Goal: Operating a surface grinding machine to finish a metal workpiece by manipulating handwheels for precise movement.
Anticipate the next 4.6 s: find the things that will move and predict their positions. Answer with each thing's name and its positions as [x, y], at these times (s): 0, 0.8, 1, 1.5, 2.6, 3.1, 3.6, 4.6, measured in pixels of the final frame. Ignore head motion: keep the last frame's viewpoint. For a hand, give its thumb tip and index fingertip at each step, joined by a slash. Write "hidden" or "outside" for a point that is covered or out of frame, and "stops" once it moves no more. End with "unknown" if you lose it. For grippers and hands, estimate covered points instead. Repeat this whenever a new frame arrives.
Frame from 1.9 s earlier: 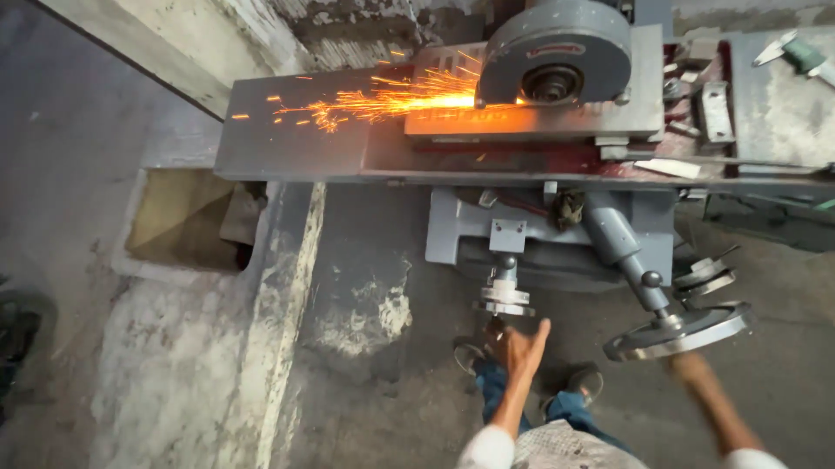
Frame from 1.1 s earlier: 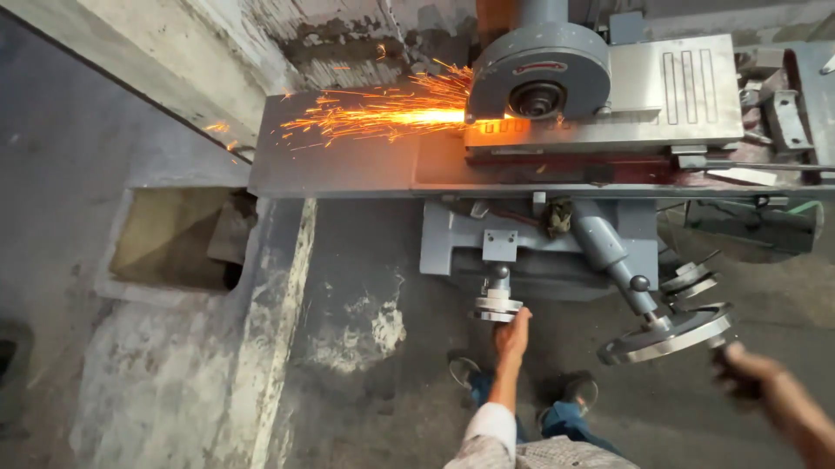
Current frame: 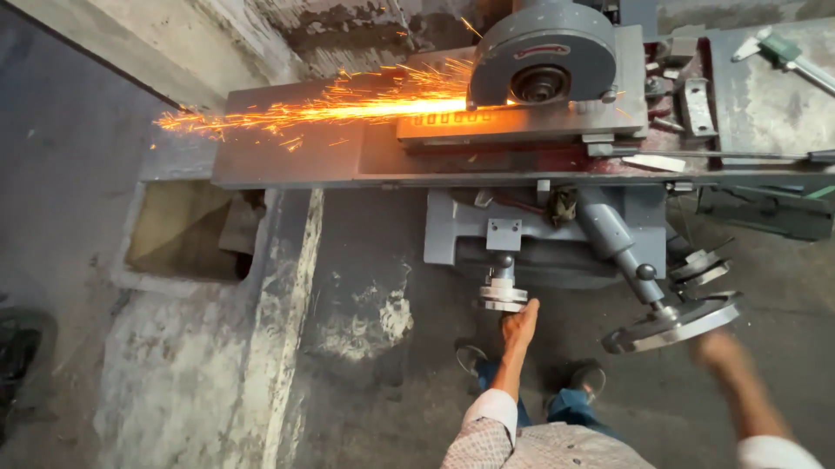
left hand: [537, 299]/[533, 310] [473, 317]/[457, 305] [546, 331]/[489, 296] [536, 320]/[489, 290] [527, 316]/[466, 287] [519, 315]/[472, 292] [510, 319]/[465, 299] [493, 314]/[466, 297]
right hand: [690, 326]/[691, 323] [745, 313]/[750, 323] [634, 357]/[637, 355] [637, 357]/[637, 362] [732, 327]/[727, 336] [749, 310]/[752, 326] [697, 344]/[692, 369] [633, 362]/[630, 383]

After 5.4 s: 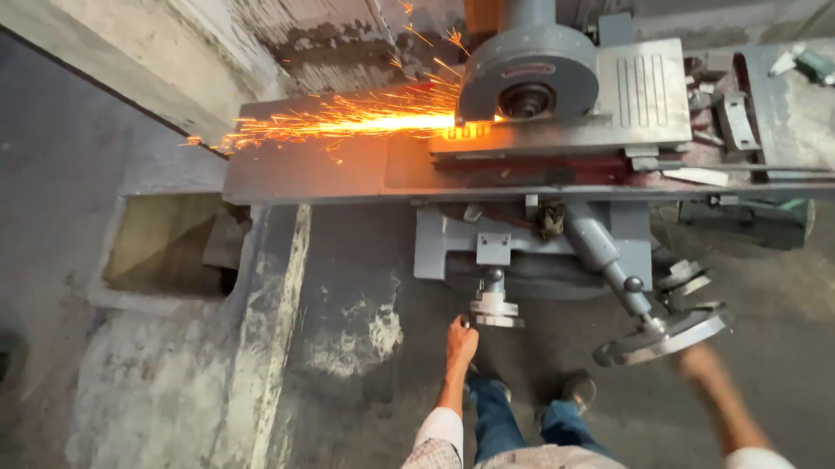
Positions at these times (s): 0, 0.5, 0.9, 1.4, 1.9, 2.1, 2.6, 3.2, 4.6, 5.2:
large chrome-rimmed handwheel: [661, 336] [666, 335] [667, 338] [657, 340] [650, 341] [655, 334] [634, 334] [651, 337] [663, 341] [656, 341]
small silver handwheel with black handle: [494, 317] [497, 316] [496, 320] [493, 316] [489, 323] [489, 319] [475, 314] [488, 315] [495, 313] [490, 321]
left hand: [469, 325]/[471, 318] [474, 316]/[473, 317] [473, 321]/[469, 318] [486, 336]/[457, 320] [511, 347]/[460, 328] [513, 341]/[461, 326] [513, 317]/[504, 329] [527, 314]/[500, 313] [522, 316]/[520, 325] [520, 321]/[513, 332]
right hand: [671, 344]/[670, 343] [641, 373]/[642, 375] [641, 383]/[639, 400] [713, 337]/[720, 336] [709, 332]/[705, 341] [610, 375]/[610, 387] [684, 353]/[678, 378] [682, 368]/[679, 389] [625, 402]/[633, 401] [659, 389]/[644, 387]

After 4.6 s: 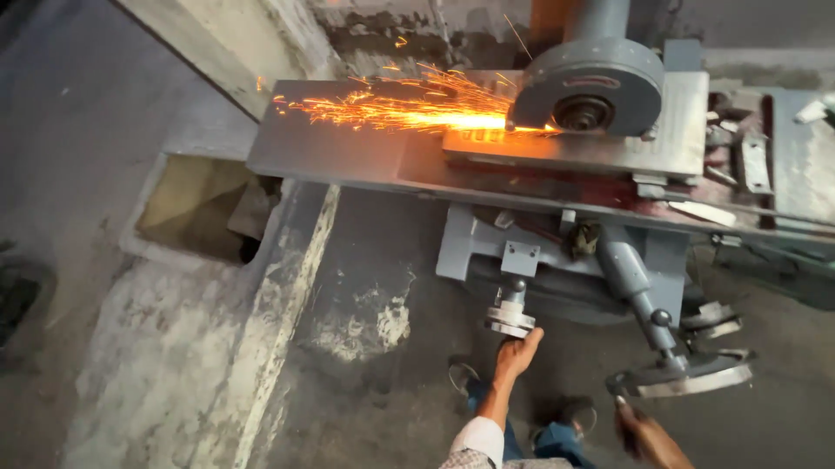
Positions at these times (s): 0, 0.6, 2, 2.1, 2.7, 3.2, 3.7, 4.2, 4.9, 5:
large chrome-rimmed handwheel: [681, 375] [675, 374] [666, 365] [673, 365] [680, 375] [677, 381] [678, 375] [666, 371] stops
left hand: [539, 330]/[535, 340] [535, 335]/[527, 346] [514, 324]/[527, 339] [518, 323]/[532, 341] [457, 326]/[468, 336] [532, 356]/[483, 322] [521, 353]/[478, 318] [515, 350]/[472, 333] [500, 345]/[466, 323] [503, 346]/[469, 322]
right hand: [634, 433]/[643, 434] [673, 424]/[657, 420] [747, 370]/[752, 386] [708, 397]/[700, 411] [747, 378]/[751, 381] [743, 380]/[742, 389] [763, 375]/[744, 409] [640, 395]/[644, 402] [737, 372]/[740, 383] [738, 391]/[739, 420]

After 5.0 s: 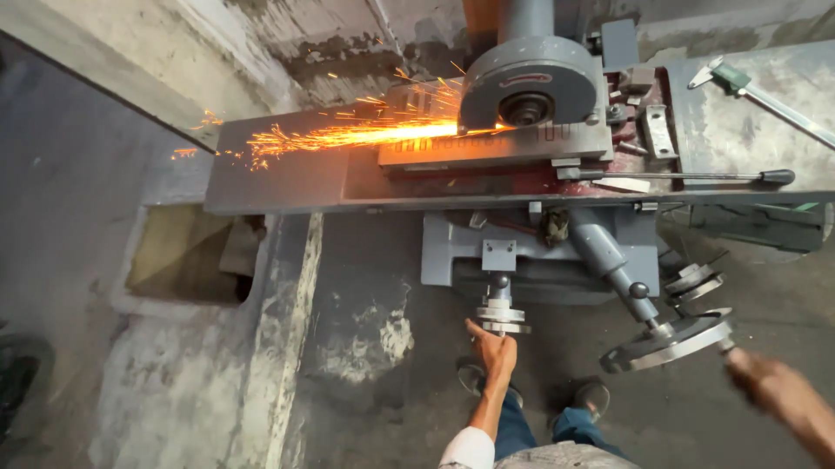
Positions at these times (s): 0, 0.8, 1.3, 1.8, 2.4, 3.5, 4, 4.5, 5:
left hand: [499, 340]/[463, 319] [488, 330]/[475, 322] [482, 338]/[467, 323] [479, 326]/[480, 322] [499, 347]/[465, 323] [519, 343]/[471, 324] [537, 336]/[479, 337] [534, 329]/[526, 340] [531, 328]/[520, 331]
right hand: [736, 356]/[742, 384] [654, 372]/[660, 374] [673, 367]/[666, 371] [759, 345]/[755, 369] [753, 340]/[770, 352] [732, 344]/[730, 355] [705, 370]/[708, 392] [683, 388]/[674, 406] [622, 391]/[618, 406]

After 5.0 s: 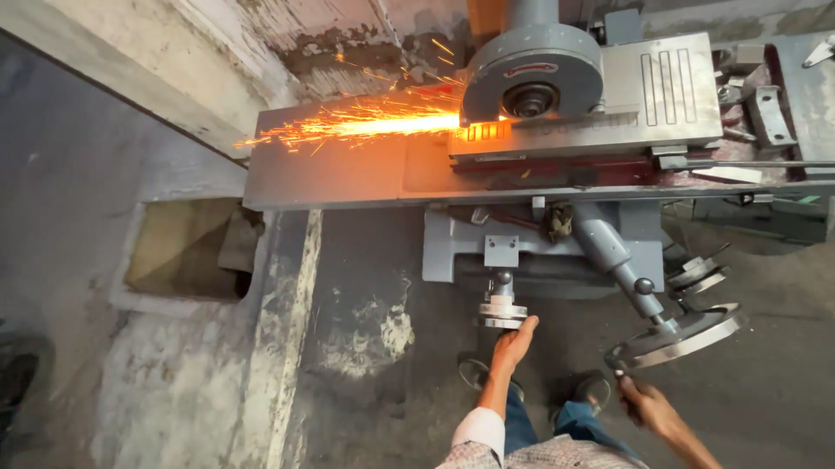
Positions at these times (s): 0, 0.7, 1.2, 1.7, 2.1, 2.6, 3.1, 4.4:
left hand: [533, 318]/[522, 321] [535, 310]/[527, 318] [543, 316]/[537, 320] [536, 318]/[533, 325] [532, 317]/[532, 328] [532, 316]/[529, 324] [522, 317]/[531, 327] [463, 316]/[488, 332]
right hand: [623, 378]/[618, 394] [681, 358]/[686, 347] [634, 374]/[633, 391] [686, 342]/[696, 349] [752, 334]/[749, 344] [745, 338]/[729, 361] [641, 370]/[643, 381] [699, 354]/[697, 376]

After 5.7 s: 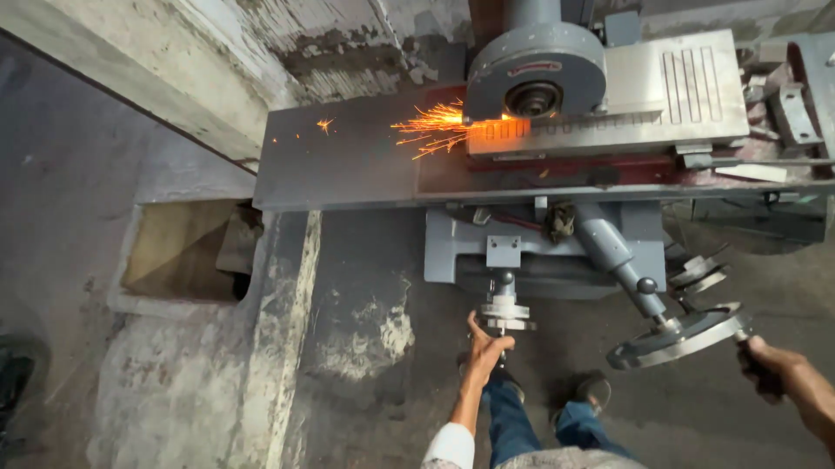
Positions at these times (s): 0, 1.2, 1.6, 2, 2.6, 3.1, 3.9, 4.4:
left hand: [510, 342]/[476, 310] [497, 342]/[461, 320] [499, 339]/[487, 327] [482, 329]/[475, 325] [482, 327]/[472, 323] [501, 377]/[474, 367] [519, 320]/[473, 315] [501, 317]/[500, 316]
right hand: [752, 338]/[745, 368] [710, 362]/[705, 380] [704, 368]/[692, 384] [634, 387]/[623, 385] [659, 383]/[661, 402] [659, 377]/[658, 396] [688, 354]/[692, 356] [635, 382]/[635, 400]

